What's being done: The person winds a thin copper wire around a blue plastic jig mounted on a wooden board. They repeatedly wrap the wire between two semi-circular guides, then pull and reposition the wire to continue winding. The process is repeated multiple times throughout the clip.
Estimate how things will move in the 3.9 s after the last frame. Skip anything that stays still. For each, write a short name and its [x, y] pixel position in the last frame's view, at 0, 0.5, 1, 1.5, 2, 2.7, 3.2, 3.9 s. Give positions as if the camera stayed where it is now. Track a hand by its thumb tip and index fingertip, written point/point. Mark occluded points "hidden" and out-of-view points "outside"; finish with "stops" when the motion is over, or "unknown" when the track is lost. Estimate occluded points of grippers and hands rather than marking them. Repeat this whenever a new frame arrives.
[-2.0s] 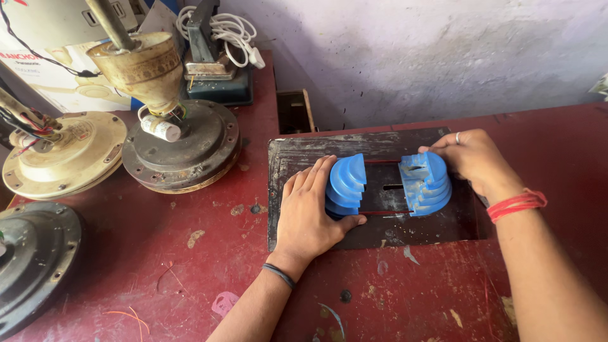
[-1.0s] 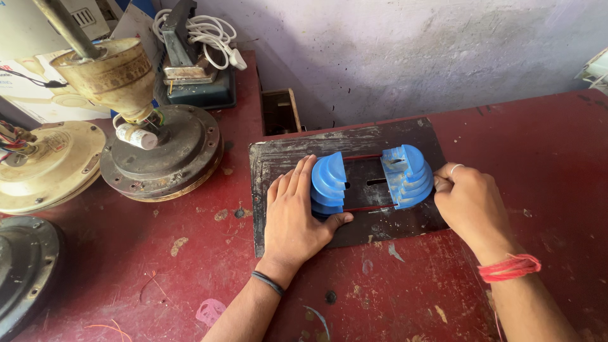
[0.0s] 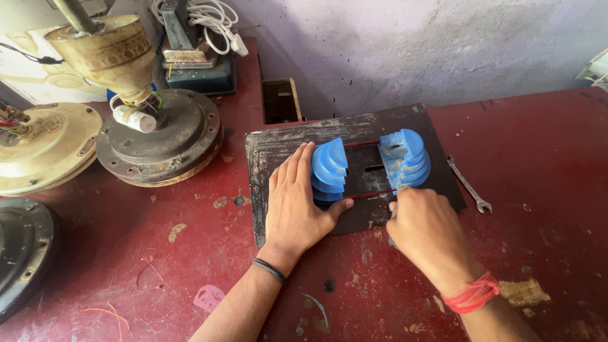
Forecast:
thin copper wire: [372, 195] [365, 195] [361, 197] [361, 197] [361, 197] [377, 161] [369, 125] [370, 152]
left hand: [352, 204]/[306, 141] [324, 206]/[314, 136] [339, 225]/[315, 138] [359, 212]/[311, 142] [321, 204]/[321, 144] [296, 194]/[313, 147] [290, 167]/[293, 142] [290, 168]/[299, 152]
right hand: [394, 209]/[403, 214] [326, 243]/[337, 247] [334, 249]/[333, 248] [345, 242]/[339, 234] [352, 222]/[342, 223] [506, 132]/[479, 134] [432, 104]/[437, 101] [412, 129]/[417, 128]

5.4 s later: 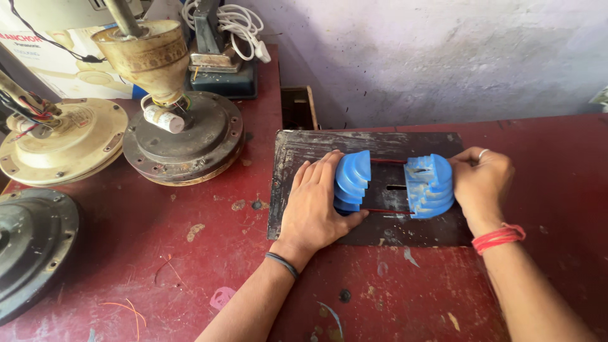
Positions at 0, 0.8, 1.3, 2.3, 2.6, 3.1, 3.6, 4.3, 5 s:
thin copper wire: [388, 161] [387, 161] [387, 158] [387, 207] [382, 209] [382, 209] [380, 210] [379, 210] [406, 194]
left hand: [363, 214]/[339, 153] [366, 213]/[337, 150] [364, 211]/[335, 151] [365, 210]/[337, 149] [367, 221]/[338, 143] [367, 229]/[336, 143] [374, 228]/[336, 143] [353, 216]/[344, 144] [337, 210]/[345, 147]
right hand: [456, 161]/[451, 160] [458, 181]/[456, 181] [457, 183]/[452, 172] [421, 224]/[428, 234] [397, 222]/[401, 226] [365, 231]/[374, 215] [340, 259]/[361, 224] [342, 247]/[342, 223] [511, 204]/[470, 201]

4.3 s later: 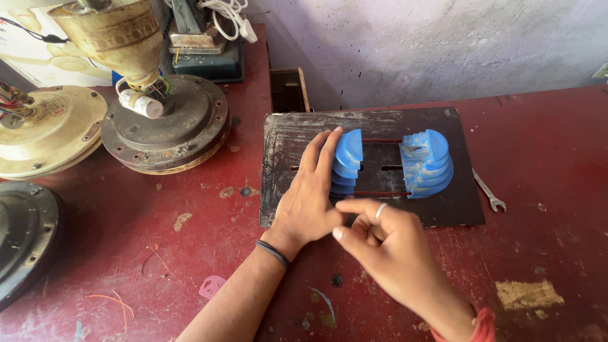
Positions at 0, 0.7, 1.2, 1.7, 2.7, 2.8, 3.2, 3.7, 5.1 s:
thin copper wire: [375, 194] [403, 176] [384, 179] [372, 176] [384, 142] stops
left hand: [348, 201]/[337, 126] [331, 196]/[338, 129] [305, 185]/[330, 139] [303, 170]/[319, 133] [305, 165]/[314, 145] [305, 162]/[314, 145] [304, 160]/[315, 144] [348, 201]/[328, 125] [364, 199]/[330, 135]
right hand: [338, 233]/[337, 209] [513, 182]/[470, 181] [434, 174]/[438, 169] [392, 181]/[390, 173] [387, 131]/[407, 134] [396, 133]/[409, 136] [452, 146]/[453, 144] [455, 151]/[459, 154] [463, 167]/[456, 161]

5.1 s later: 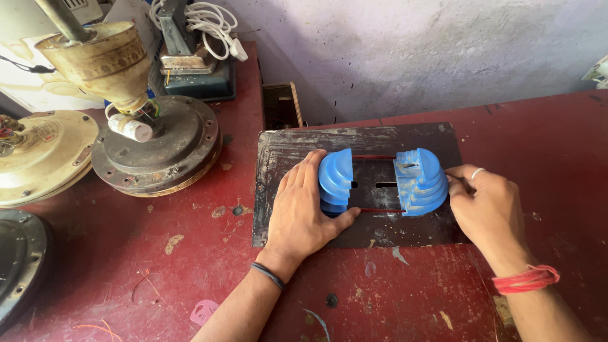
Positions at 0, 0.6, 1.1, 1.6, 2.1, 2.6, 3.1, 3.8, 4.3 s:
thin copper wire: [374, 158] [371, 154] [373, 205] [373, 206] [372, 205] [369, 206] [368, 207] [353, 226] [373, 194]
left hand: [355, 213]/[319, 151] [356, 206]/[317, 149] [321, 181]/[317, 155] [329, 180]/[320, 152] [329, 179]/[318, 150] [322, 211]/[313, 145] [373, 233]/[316, 146] [338, 216]/[331, 144] [322, 214]/[330, 151]
right hand: [452, 178]/[446, 172] [447, 185]/[443, 172] [446, 184]/[443, 179] [441, 194]/[439, 189] [391, 216]/[392, 217] [359, 231]/[363, 218] [342, 259]/[347, 230] [362, 237]/[365, 227] [480, 189]/[465, 206]

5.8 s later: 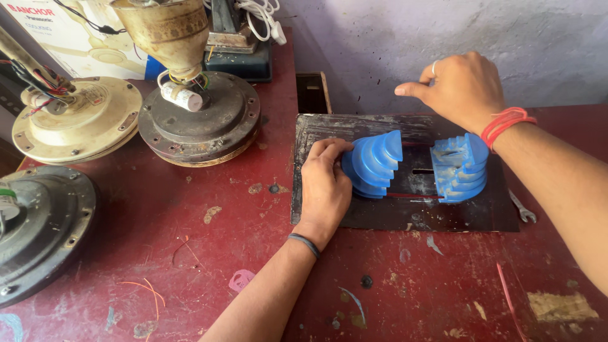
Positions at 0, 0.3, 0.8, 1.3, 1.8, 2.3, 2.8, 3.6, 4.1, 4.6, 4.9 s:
left hand: [333, 162]/[348, 146] [333, 162]/[346, 141] [333, 160]/[343, 146] [334, 171]/[346, 141] [368, 196]/[364, 124] [390, 199]/[364, 132] [391, 197]/[364, 133] [390, 193]/[357, 133] [392, 199]/[355, 131] [395, 205]/[352, 130] [400, 211]/[355, 125]
right hand: [398, 93]/[425, 86] [395, 101]/[424, 99] [421, 115]/[442, 114] [482, 156]/[480, 148] [486, 154]/[487, 149] [485, 157]/[480, 152] [489, 174]/[486, 168] [469, 182]/[471, 176] [449, 189]/[452, 182] [417, 210]/[423, 196] [403, 217]/[409, 202]

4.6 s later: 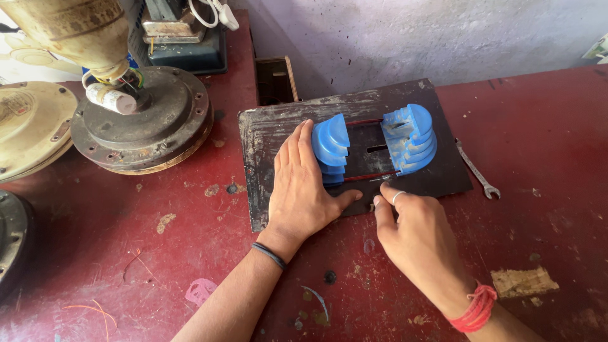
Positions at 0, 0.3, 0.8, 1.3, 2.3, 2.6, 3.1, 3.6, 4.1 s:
thin copper wire: [367, 177] [367, 177] [367, 183] [369, 187] [381, 172] [377, 172] [353, 136] [376, 188] [439, 153]
dark board with blue winding jig: [364, 150] [363, 152] [364, 157] [367, 159] stops
left hand: [357, 195]/[305, 120] [362, 201]/[306, 115] [375, 210]/[305, 115] [351, 190]/[311, 118] [306, 183]/[323, 124] [302, 182]/[320, 125] [294, 173]/[303, 114] [292, 156]/[301, 126] [313, 174]/[307, 125]
right hand: [378, 199]/[385, 184] [363, 208]/[370, 191] [339, 240]/[349, 203] [335, 238]/[339, 194] [450, 183]/[417, 184] [444, 179]/[419, 189] [371, 142]/[370, 135] [330, 98]/[356, 86] [386, 103]/[393, 111]

